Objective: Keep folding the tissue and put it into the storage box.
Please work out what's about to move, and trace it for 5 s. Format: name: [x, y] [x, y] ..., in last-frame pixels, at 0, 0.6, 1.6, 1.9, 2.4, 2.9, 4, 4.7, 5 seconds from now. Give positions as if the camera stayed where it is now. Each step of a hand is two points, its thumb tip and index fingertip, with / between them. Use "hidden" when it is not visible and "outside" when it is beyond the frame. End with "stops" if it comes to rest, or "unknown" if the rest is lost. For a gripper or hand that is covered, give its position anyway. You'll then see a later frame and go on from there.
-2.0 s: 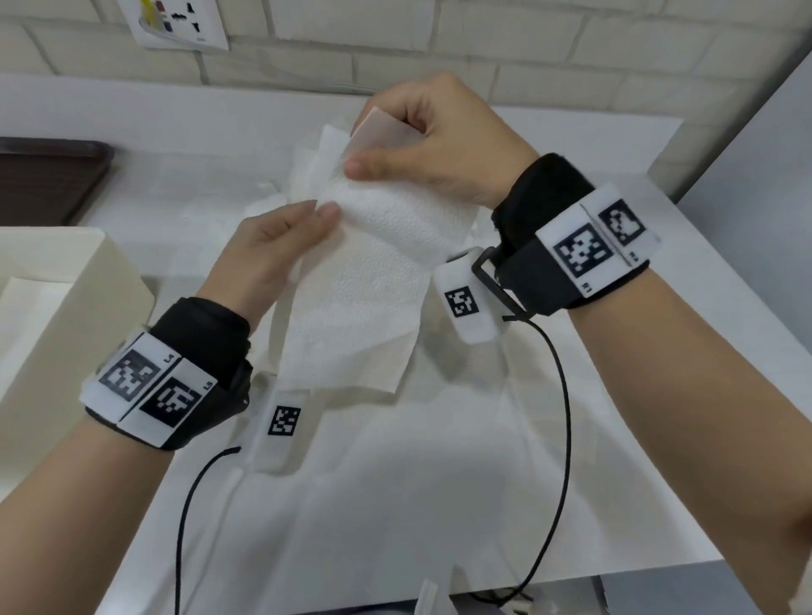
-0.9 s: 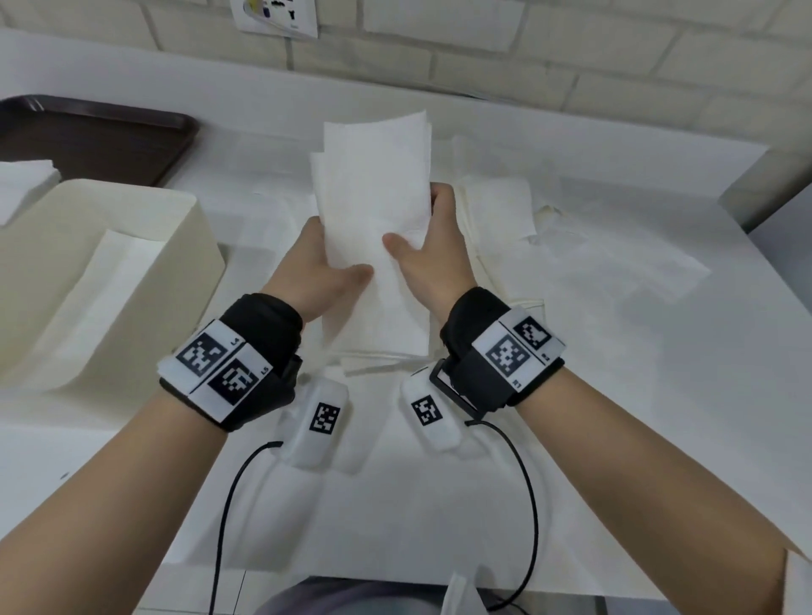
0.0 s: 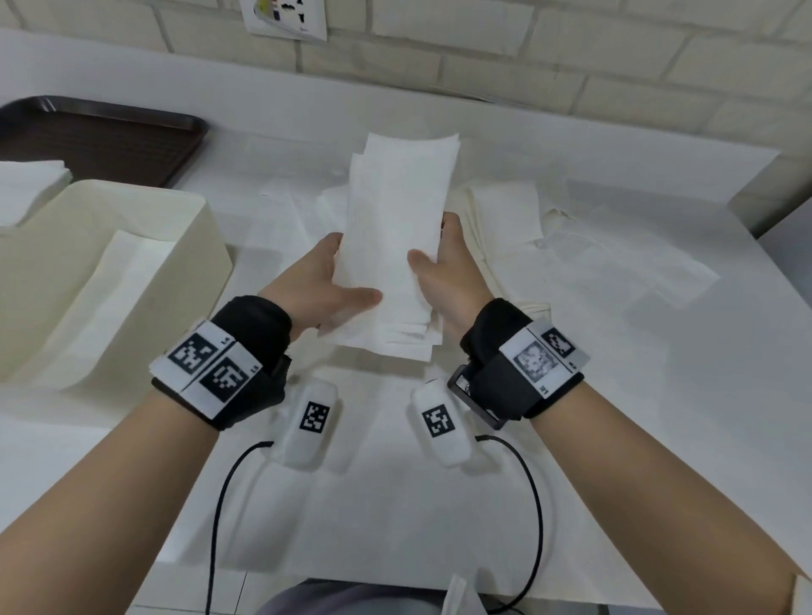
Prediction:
stack of white tissues: [393, 241] [384, 205] [374, 196] [377, 209] [369, 212] [383, 232] [386, 251] [328, 269] [277, 264]
left hand: [381, 290]/[368, 247] [376, 236]/[334, 183] [360, 235]/[351, 197] [357, 241]/[342, 198] [355, 254]/[345, 213] [347, 222]/[315, 156] [343, 239]/[299, 232] [305, 274]/[304, 249] [255, 280]/[201, 188]
right hand: [414, 246]/[417, 212] [402, 233]/[416, 200] [404, 229]/[407, 204] [406, 242]/[411, 217] [409, 231]/[408, 216] [427, 204]/[403, 184] [413, 224]/[400, 200] [359, 190]/[359, 154] [312, 176]/[293, 154]

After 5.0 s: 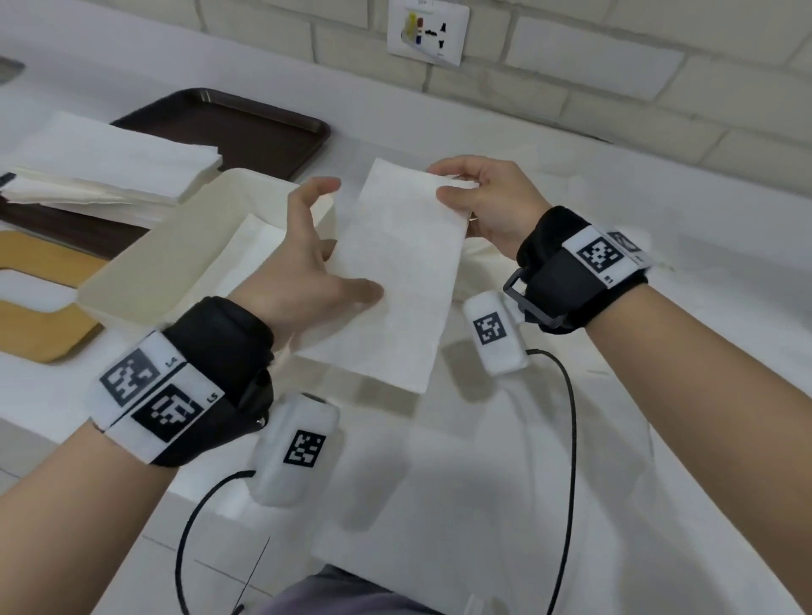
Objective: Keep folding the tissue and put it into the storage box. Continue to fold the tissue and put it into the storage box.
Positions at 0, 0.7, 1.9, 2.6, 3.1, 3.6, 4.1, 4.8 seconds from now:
stack of white tissues: [393, 273] [245, 255] [252, 266] stops
white folded tissue bundle: hidden hidden hidden [480, 322] [514, 312] [564, 309] [612, 285] [562, 291]
left hand: [378, 285]/[351, 194] [197, 295]/[214, 257] [252, 312]/[256, 324] [457, 286]/[460, 282] [487, 320]/[488, 293] [523, 275]/[521, 272] [580, 258]/[571, 272] [528, 252]/[538, 261]
right hand: [440, 195]/[428, 173] [296, 192]/[260, 184] [279, 221]/[257, 243] [515, 364]/[510, 326] [551, 322]/[534, 321] [568, 279]/[553, 281] [603, 224]/[596, 210] [584, 356]/[611, 319]

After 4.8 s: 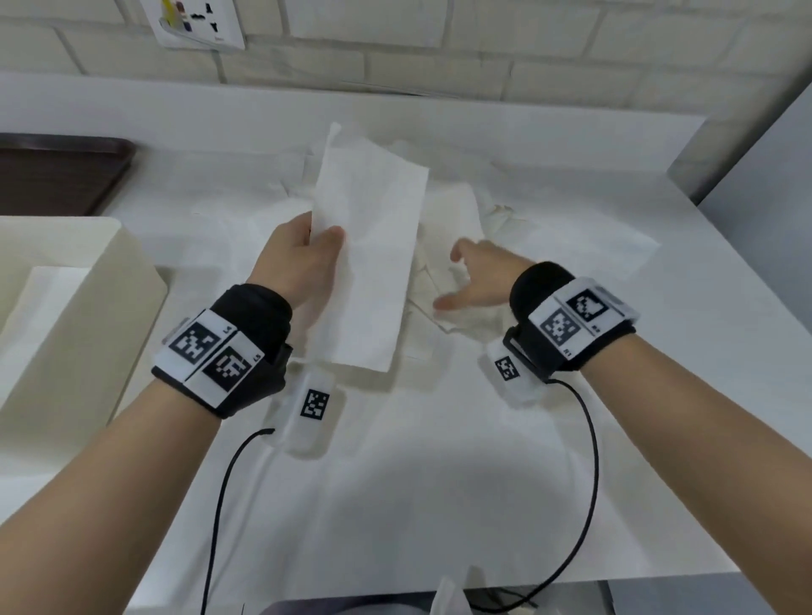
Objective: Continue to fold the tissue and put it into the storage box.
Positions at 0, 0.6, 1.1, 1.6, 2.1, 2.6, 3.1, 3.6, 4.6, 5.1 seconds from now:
white folded tissue bundle: [365, 251] [348, 278] [329, 276] [335, 278] [316, 290] [281, 308] [260, 240] [304, 235] [324, 278] [330, 265]
white tissue sheet: [450, 228] [447, 249] [452, 235] [406, 203] [377, 221] [344, 252] [347, 220] hidden hidden hidden
left hand: [336, 222]/[352, 228] [313, 264]/[328, 231] [279, 258]/[282, 156] [393, 229]/[364, 161] [320, 211]/[333, 196] [281, 218]/[296, 230] [295, 185]/[300, 179] [265, 178]/[297, 204] [317, 255]/[328, 215] [317, 243]/[329, 205]
right hand: [433, 303]/[453, 262] [475, 268]/[462, 261] [471, 175]/[465, 146] [382, 136]/[408, 116] [361, 195]/[365, 147] [353, 238]/[331, 191] [372, 162]/[371, 206] [353, 203]/[350, 216] [450, 305]/[440, 284] [439, 213]/[435, 213]

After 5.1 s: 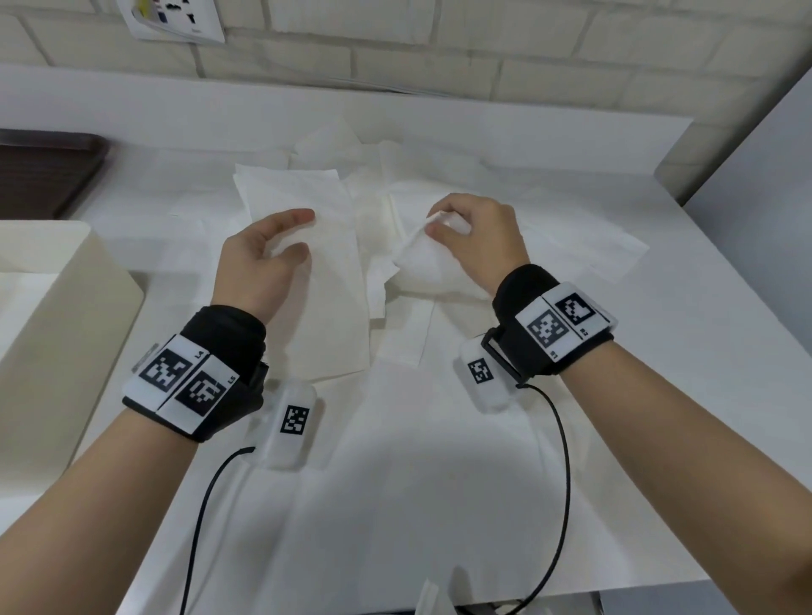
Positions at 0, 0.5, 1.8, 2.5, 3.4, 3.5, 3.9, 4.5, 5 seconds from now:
white folded tissue bundle: [315, 273] [320, 278] [291, 293] [324, 280] [306, 286] [309, 286] [298, 282] [290, 283] [304, 296]
white tissue sheet: [425, 260] [391, 206] [359, 255] hidden hidden hidden hidden hidden hidden
white tissue sheet: hidden hidden hidden [428, 231] [428, 231] [428, 231] [416, 235] [406, 194] [394, 155]
left hand: [302, 248]/[314, 209] [325, 211]/[347, 214] [310, 220]/[321, 227] [297, 245]/[229, 181] [270, 275]/[282, 248] [273, 277]/[283, 246] [268, 277]/[272, 236] [254, 274]/[215, 207] [256, 284]/[270, 228]
right hand: [428, 217]/[424, 217] [433, 143]/[421, 161] [374, 210]/[365, 213] [344, 252]/[342, 230] [392, 245]/[431, 211] [389, 248]/[428, 207] [446, 208]/[429, 195] [441, 143]/[418, 132] [426, 166]/[407, 162]

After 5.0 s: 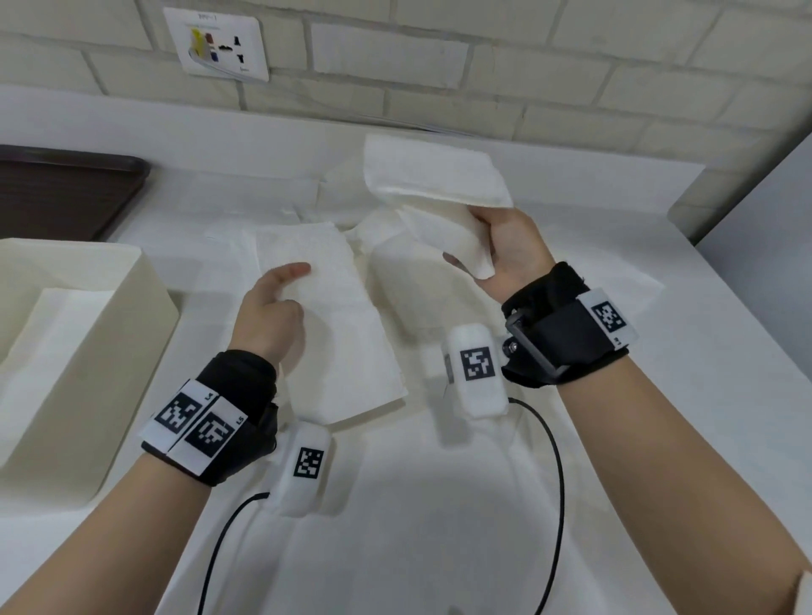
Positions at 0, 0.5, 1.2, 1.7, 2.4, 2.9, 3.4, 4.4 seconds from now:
white folded tissue bundle: [336, 323] [351, 377] [345, 308] [322, 317] [317, 320] [267, 217] [269, 240] [264, 261]
white tissue sheet: [434, 197] [367, 298] hidden hidden hidden hidden hidden hidden
left hand: [292, 310]/[308, 258] [311, 282]/[318, 284] [330, 274]/[279, 218] [300, 314]/[252, 228] [278, 260]/[269, 214] [279, 254]/[245, 207] [263, 262]/[219, 213] [256, 260]/[231, 245]
right hand: [461, 206]/[445, 203] [400, 305]/[394, 301] [362, 286]/[377, 274] [349, 313]/[339, 265] [336, 295]/[332, 228] [320, 234]/[329, 227] [307, 263]/[320, 238] [305, 269]/[308, 251]

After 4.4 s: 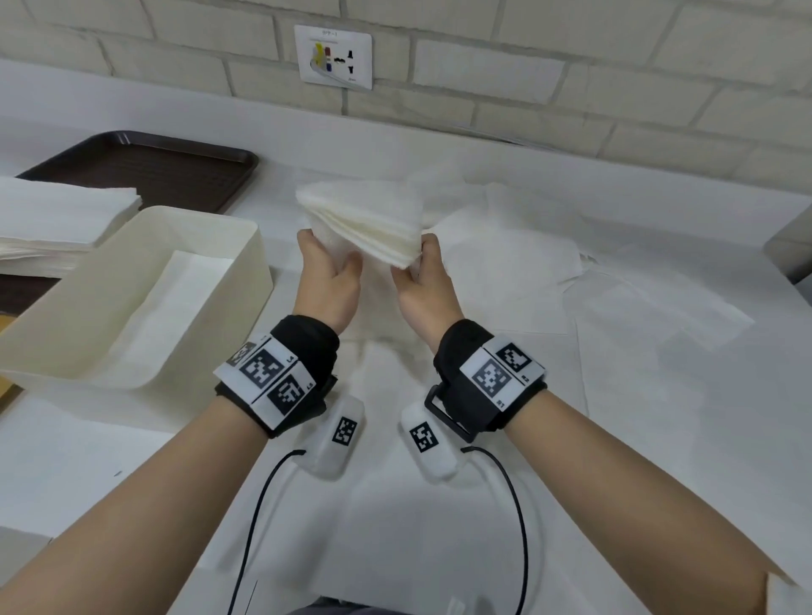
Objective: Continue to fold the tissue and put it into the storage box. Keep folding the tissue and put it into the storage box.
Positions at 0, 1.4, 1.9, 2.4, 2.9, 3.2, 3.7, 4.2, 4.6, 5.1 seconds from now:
white folded tissue bundle: [368, 241] [345, 303] [198, 249] [155, 287] [181, 313] [177, 306] stops
white tissue sheet: hidden hidden hidden hidden hidden hidden hidden [436, 342] [461, 326] [482, 259]
left hand: [355, 242]/[335, 227] [311, 298]/[315, 277] [187, 314]/[141, 222] [99, 330]/[111, 300] [111, 365]/[140, 345] [167, 351]/[172, 348] [161, 253]/[193, 257] [416, 319]/[412, 320] [443, 331]/[446, 314] [464, 250]/[454, 243]
right hand: [395, 255]/[399, 240] [375, 233]/[377, 204] [258, 159]/[231, 110] [211, 207]/[187, 205] [239, 275]/[228, 272] [201, 265]/[201, 271] [257, 224]/[245, 242] [468, 375]/[472, 346] [466, 318]/[471, 335] [523, 217]/[524, 241]

